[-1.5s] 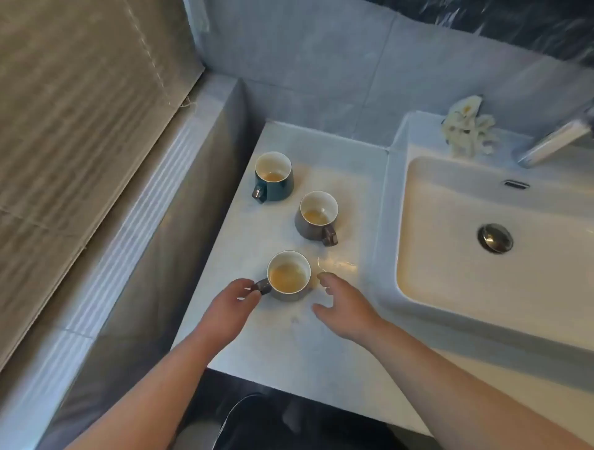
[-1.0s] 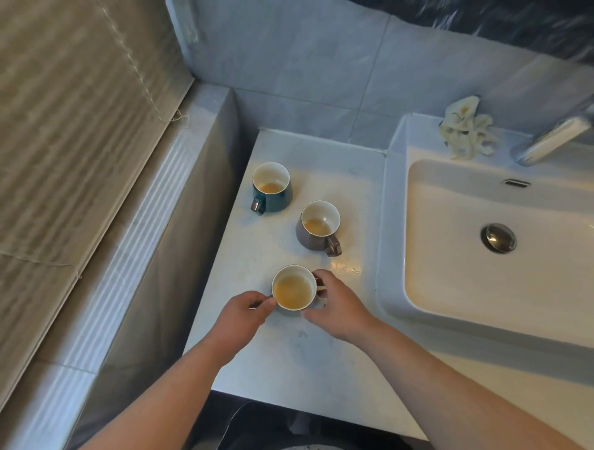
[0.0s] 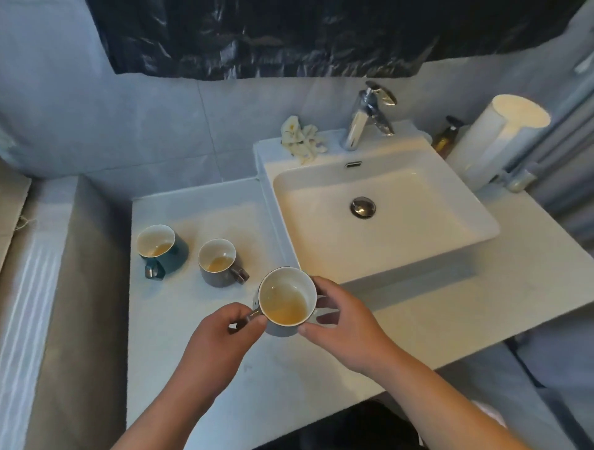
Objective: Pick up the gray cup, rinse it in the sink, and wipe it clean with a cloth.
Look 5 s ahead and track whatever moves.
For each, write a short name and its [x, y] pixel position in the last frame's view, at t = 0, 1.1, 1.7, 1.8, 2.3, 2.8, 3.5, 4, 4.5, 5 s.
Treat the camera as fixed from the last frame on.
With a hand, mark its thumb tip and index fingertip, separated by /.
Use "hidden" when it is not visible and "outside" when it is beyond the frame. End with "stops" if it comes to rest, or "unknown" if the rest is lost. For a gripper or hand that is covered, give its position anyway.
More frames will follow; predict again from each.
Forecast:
gray cup: [286, 301] [480, 206] [448, 195] [437, 190] [394, 177] [387, 168] [383, 170] [380, 169] [382, 174] [371, 179]
left hand: [262, 313]/[259, 331] [495, 208]/[481, 221] [448, 195]/[443, 207] [439, 189]/[430, 204] [384, 181]/[388, 191] [376, 172]/[382, 180] [370, 177]/[376, 183] [365, 183]/[372, 184] [365, 182]/[373, 186] [364, 174]/[366, 184]
right hand: [296, 324]/[299, 277] [494, 223]/[483, 190] [461, 209]/[454, 178] [451, 201]/[441, 174] [388, 114]/[396, 105] [392, 94]/[391, 96] [396, 177]/[383, 154] [389, 173]/[382, 145] [387, 172]/[379, 150] [381, 187]/[371, 172]

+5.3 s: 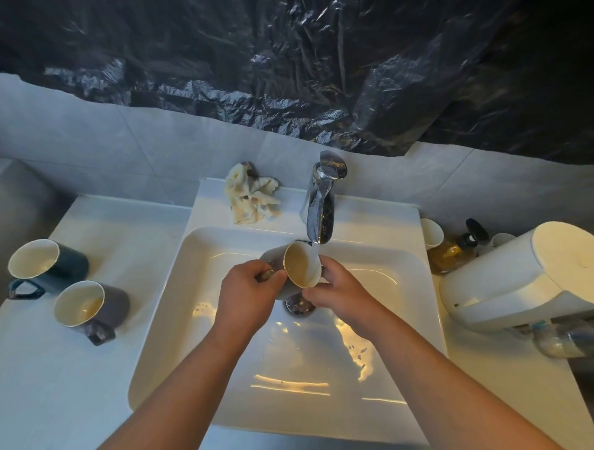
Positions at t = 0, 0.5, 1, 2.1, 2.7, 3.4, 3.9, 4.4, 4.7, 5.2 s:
gray cup: [291, 269] [303, 274] [305, 280] [315, 282] [314, 278] [307, 275] [308, 277] [300, 275] stops
left hand: [280, 271]/[270, 286] [281, 281]/[279, 284] [289, 275]/[285, 260] [296, 265]/[309, 268] [320, 299]/[308, 256] [318, 301]/[298, 258] [296, 272]/[286, 259] [300, 276]/[279, 252] [293, 278]/[277, 255] [289, 279]/[277, 258]
right hand: [305, 295]/[301, 263] [325, 248]/[303, 268] [314, 269]/[308, 258] [331, 257]/[317, 265] [330, 252]/[319, 255] [317, 261]/[316, 246] [328, 269]/[314, 261] [323, 264]/[312, 266] [327, 248]/[320, 244] [348, 186]/[357, 148]

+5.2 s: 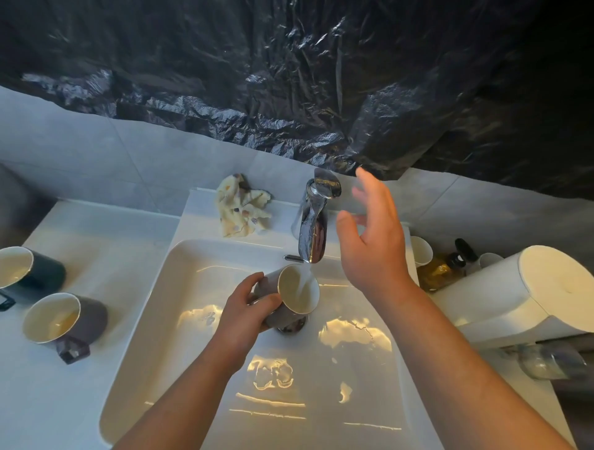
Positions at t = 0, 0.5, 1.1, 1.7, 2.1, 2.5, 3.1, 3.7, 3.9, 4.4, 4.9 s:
gray cup: [288, 295] [289, 296] [283, 304] [276, 314] [259, 309] [248, 295] [248, 277] [243, 291] [232, 293] [165, 271] [167, 269]
cream dotted cloth: [241, 206] [241, 206] [241, 206] [241, 206] [241, 206] [241, 206] [241, 206] [241, 206] [241, 206] [241, 206] [233, 233]
chrome faucet lever: [327, 184] [325, 181] [324, 200] stops
left hand: [277, 297]/[266, 274] [278, 297]/[267, 273] [264, 311]/[260, 280] [263, 311]/[265, 291] [249, 331]/[245, 291] [244, 334]/[229, 280] [241, 324]/[229, 248] [238, 340]/[222, 261] [233, 344]/[212, 250] [150, 277]/[164, 271] [152, 276]/[165, 267]
right hand: [342, 206]/[352, 169] [331, 208]/[321, 180] [330, 288]/[321, 282] [292, 280]/[276, 294] [275, 299]/[260, 280] [269, 292]/[261, 254] [279, 298]/[253, 241] [273, 308]/[248, 255] [260, 304]/[234, 262] [237, 234]/[236, 220] [235, 241]/[233, 251]

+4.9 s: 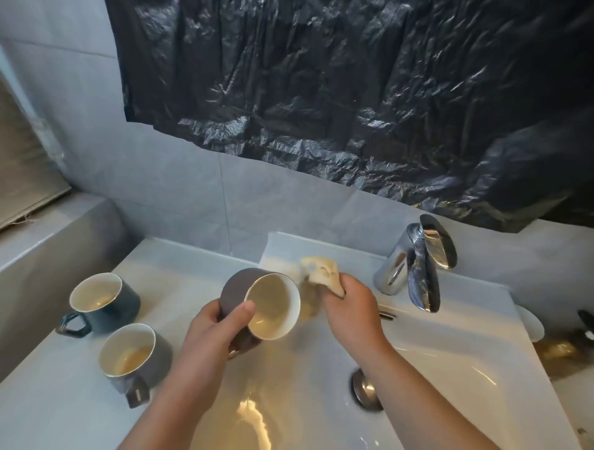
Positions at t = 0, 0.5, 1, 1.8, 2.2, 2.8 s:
gray cup: [260, 305] [315, 347] [368, 425] outside outside outside
cream dotted cloth: [320, 276] [387, 377] outside outside outside outside
left hand: [252, 309]/[252, 305] [309, 352]/[310, 341] outside/[369, 391] outside outside outside
right hand: [323, 285]/[321, 296] [395, 347]/[393, 347] outside outside outside outside

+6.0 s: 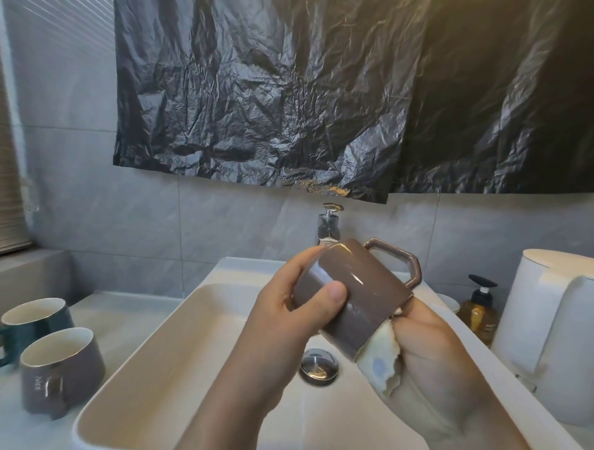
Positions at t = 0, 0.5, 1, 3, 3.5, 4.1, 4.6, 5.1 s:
gray cup: hidden hidden [324, 289] [344, 293] [343, 316] [337, 297] [349, 296] [331, 320]
cream dotted cloth: hidden hidden [362, 356] [355, 353] [363, 393] [364, 378] [381, 355] [334, 376]

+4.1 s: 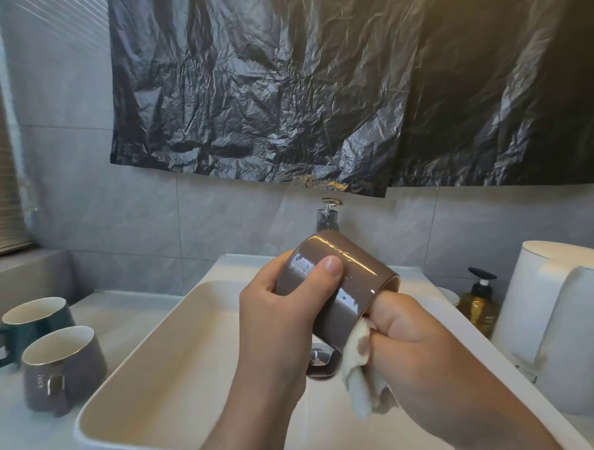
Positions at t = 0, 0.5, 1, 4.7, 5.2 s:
gray cup: [336, 289] [348, 289] [331, 314] [355, 288] [341, 276]
cream dotted cloth: [364, 369] [380, 347] [334, 369] [355, 334] [357, 336]
left hand: [341, 268]/[339, 263] [348, 271]/[345, 270] [340, 287]/[339, 285] [367, 289]/[350, 260] [345, 287]/[334, 252]
right hand: [360, 337]/[336, 355] [362, 326]/[328, 302] [321, 342]/[301, 342] [356, 324]/[371, 352] [360, 303]/[335, 295]

